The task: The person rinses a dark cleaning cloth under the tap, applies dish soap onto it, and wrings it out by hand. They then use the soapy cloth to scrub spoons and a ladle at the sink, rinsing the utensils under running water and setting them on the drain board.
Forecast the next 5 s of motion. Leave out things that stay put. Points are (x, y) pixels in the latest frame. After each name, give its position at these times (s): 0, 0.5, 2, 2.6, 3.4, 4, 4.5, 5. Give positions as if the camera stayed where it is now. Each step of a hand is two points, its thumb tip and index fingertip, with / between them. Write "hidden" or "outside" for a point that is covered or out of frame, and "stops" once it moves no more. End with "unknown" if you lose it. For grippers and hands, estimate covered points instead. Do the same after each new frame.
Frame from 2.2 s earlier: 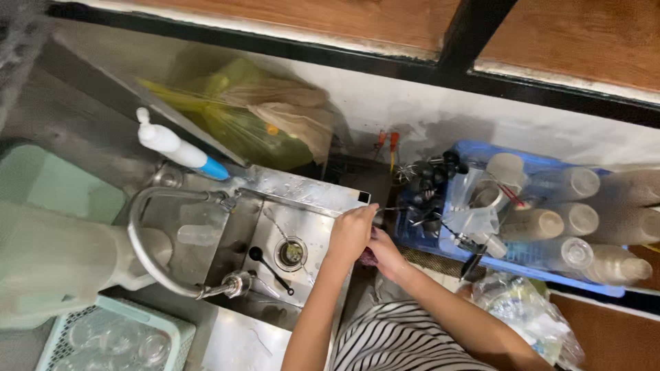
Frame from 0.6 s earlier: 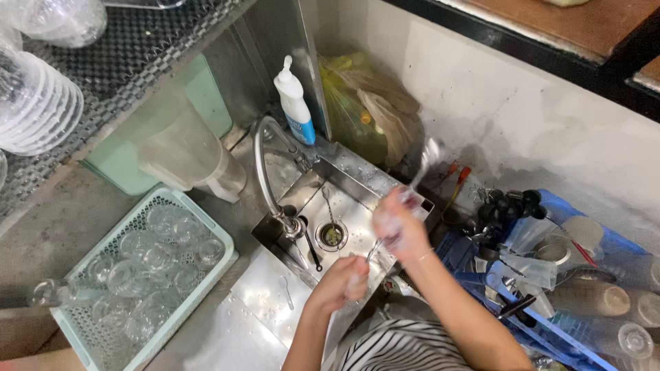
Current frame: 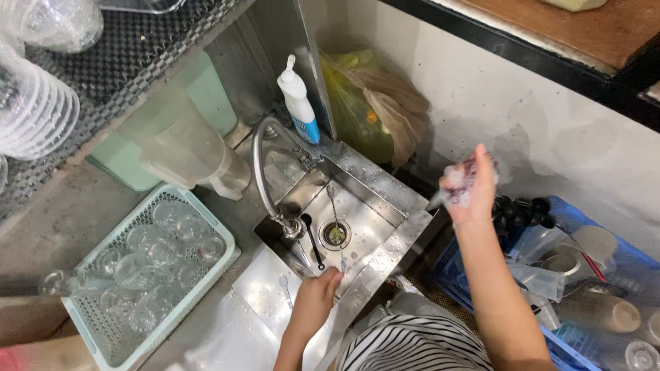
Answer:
dark purple cleaning cloth: (464, 179) (396, 211) (374, 213) (385, 261) (406, 263) (425, 220) (428, 197) (408, 238)
long twisted bar spoon: (404, 229) (395, 201) (381, 198) (392, 216) (424, 208) (453, 199) (387, 232) (336, 224)
left hand: (340, 272)/(335, 280) (367, 253)/(364, 256) (350, 256)/(351, 253) (384, 222)/(393, 229) (416, 210)/(425, 214) (403, 231)/(407, 221) (354, 271)/(350, 282) (340, 248)/(337, 252)
right hand: (479, 148)/(470, 162) (395, 181)/(398, 192) (368, 194)/(367, 201) (370, 252)/(373, 248) (392, 255)/(395, 255) (419, 209)/(417, 209) (428, 173)/(426, 177) (403, 223)/(402, 225)

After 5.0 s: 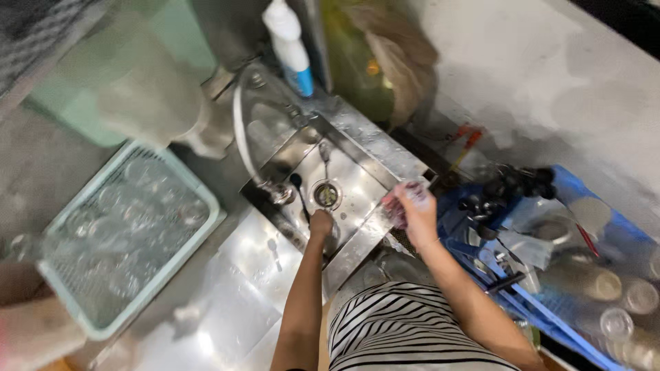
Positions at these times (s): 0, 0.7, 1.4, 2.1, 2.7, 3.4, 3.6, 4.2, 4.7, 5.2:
dark purple cleaning cloth: (402, 204) (402, 217) (414, 200) (406, 179) (387, 195) (438, 163) (390, 201) (443, 155) (378, 178) (383, 165)
long twisted bar spoon: hidden (510, 235) (365, 184) (408, 175) (401, 173) (402, 194) (403, 177) (382, 203) (344, 215) (347, 210)
left hand: (329, 209)/(326, 213) (482, 232)/(472, 224) (328, 175)/(321, 187) (369, 208)/(366, 209) (374, 215)/(365, 221) (365, 231)/(359, 233) (370, 221)/(364, 224) (335, 237)/(327, 240) (320, 242)/(310, 247) (327, 241)/(320, 246)
right hand: (397, 188)/(396, 190) (424, 209)/(409, 199) (411, 196)/(415, 180) (410, 159)/(408, 165) (396, 167)/(397, 170) (439, 138)/(442, 147) (391, 172)/(394, 175) (433, 133)/(432, 138) (356, 178)/(367, 182) (370, 156)/(373, 156)

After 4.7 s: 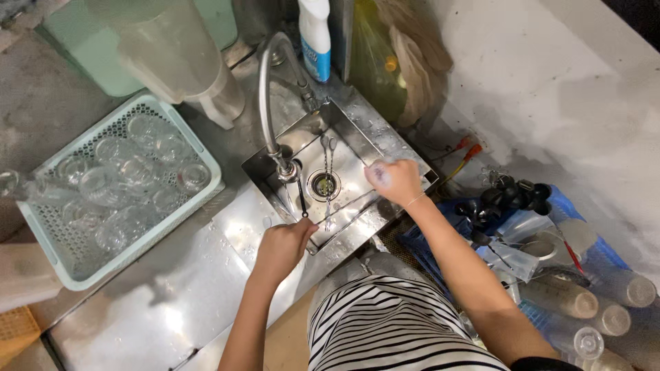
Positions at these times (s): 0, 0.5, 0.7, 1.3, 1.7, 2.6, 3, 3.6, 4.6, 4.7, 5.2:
dark purple cleaning cloth: (382, 176) (389, 164) (378, 179) (369, 207) (373, 259) (385, 248) (387, 246) (396, 226) (372, 200) (376, 205) (403, 182)
long twisted bar spoon: (349, 203) (355, 197) (368, 185) (360, 173) (327, 192) (327, 180) stops
long steel tongs: hidden hidden hidden hidden hidden hidden (468, 239) (421, 213) (385, 162) (389, 166) (401, 178)
left hand: (318, 228)/(307, 232) (324, 228)/(317, 232) (350, 216)/(343, 222) (365, 173)/(372, 174) (336, 175)/(343, 177) (448, 236)/(460, 228) (465, 234)/(460, 231) (366, 202)/(369, 201) (365, 212)/(360, 200) (365, 213)/(360, 203) (369, 222)/(364, 217)
right hand: (360, 173)/(370, 179) (377, 153)/(380, 153) (377, 163)/(391, 150) (361, 203)/(359, 196) (361, 248)/(356, 243) (390, 219)/(386, 228) (394, 224)/(388, 226) (400, 229)/(398, 203) (380, 193)/(378, 172) (376, 195)/(376, 176) (404, 166)/(407, 157)

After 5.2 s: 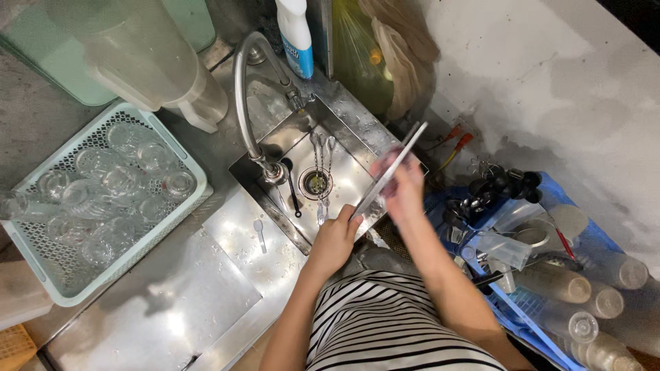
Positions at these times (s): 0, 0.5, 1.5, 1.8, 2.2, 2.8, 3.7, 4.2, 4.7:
dark purple cleaning cloth: (392, 175) (429, 158) (424, 150) (377, 181) (422, 151) (369, 191) (369, 176) (415, 157) (386, 163)
long steel tongs: (389, 172) (378, 181) (390, 179) (374, 159) (391, 184) (386, 173) (379, 166) (395, 167) (376, 166)
left hand: (359, 218)/(354, 213) (339, 214)/(337, 213) (343, 221)/(339, 217) (346, 209)/(339, 196) (356, 226)/(351, 224) (353, 219)/(349, 214) (339, 195)/(331, 178) (354, 205)/(340, 209) (349, 201)/(343, 207)
right hand: (392, 159)/(395, 150) (431, 146)/(436, 137) (422, 136)/(430, 129) (382, 174)/(386, 158) (428, 123)/(430, 133) (352, 193)/(356, 195) (382, 142)/(374, 163) (434, 124)/(424, 139) (403, 129)/(390, 137)

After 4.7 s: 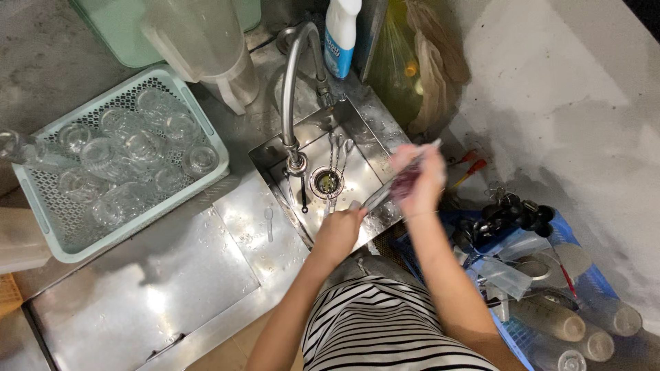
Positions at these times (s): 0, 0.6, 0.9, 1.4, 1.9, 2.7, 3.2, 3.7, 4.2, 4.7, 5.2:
dark purple cleaning cloth: (408, 178) (417, 178) (374, 211) (388, 189) (423, 179) (425, 185) (381, 203) (416, 184) (376, 209) (384, 238) (384, 242)
long steel tongs: (398, 179) (383, 190) (377, 160) (389, 195) (378, 200) (372, 198) (373, 179) (384, 206) (361, 174) (340, 181) (345, 183)
left hand: (365, 210)/(357, 215) (354, 215)/(342, 218) (353, 199)/(347, 209) (356, 219)/(347, 223) (343, 226)/(335, 228) (336, 223)/(327, 226) (347, 210)/(339, 217) (355, 226)/(349, 240) (341, 200)/(340, 214) (343, 206)/(335, 214) (412, 202)/(418, 198)
right hand: (431, 148)/(417, 154) (421, 152)/(418, 148) (373, 183)/(368, 178) (378, 183)/(384, 187) (444, 163)/(429, 163) (431, 166)/(433, 164) (392, 184)/(389, 187) (428, 156)/(425, 166) (372, 189)/(369, 188) (389, 229)/(392, 214) (398, 217)/(383, 224)

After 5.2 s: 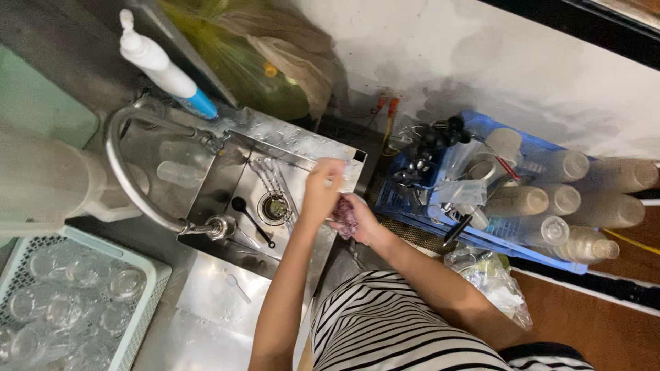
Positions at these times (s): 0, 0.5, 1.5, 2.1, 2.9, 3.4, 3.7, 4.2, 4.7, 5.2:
dark purple cleaning cloth: (344, 218) (343, 210) (319, 202) (337, 144) (313, 192) (345, 145) (329, 169) (311, 186) (318, 184) (317, 190)
long steel tongs: hidden (409, 177) (326, 146) (323, 173) (305, 157) (296, 166) (316, 160) (299, 152) (308, 149) (303, 199)
left hand: (339, 173)/(342, 166) (401, 176)/(402, 175) (313, 218)/(310, 208) (303, 235)/(302, 234) (310, 206)/(316, 209) (290, 216)/(292, 212) (304, 208)/(303, 206) (304, 203)/(294, 195) (308, 207)/(302, 204) (308, 203)/(289, 209)
right hand: (343, 189)/(334, 204) (346, 201)/(339, 206) (306, 190)/(303, 192) (325, 126)/(323, 131) (304, 176)/(297, 168) (341, 125)/(336, 121) (319, 144)/(317, 155) (299, 177)/(298, 177) (297, 167)/(299, 169) (316, 207)/(307, 191)

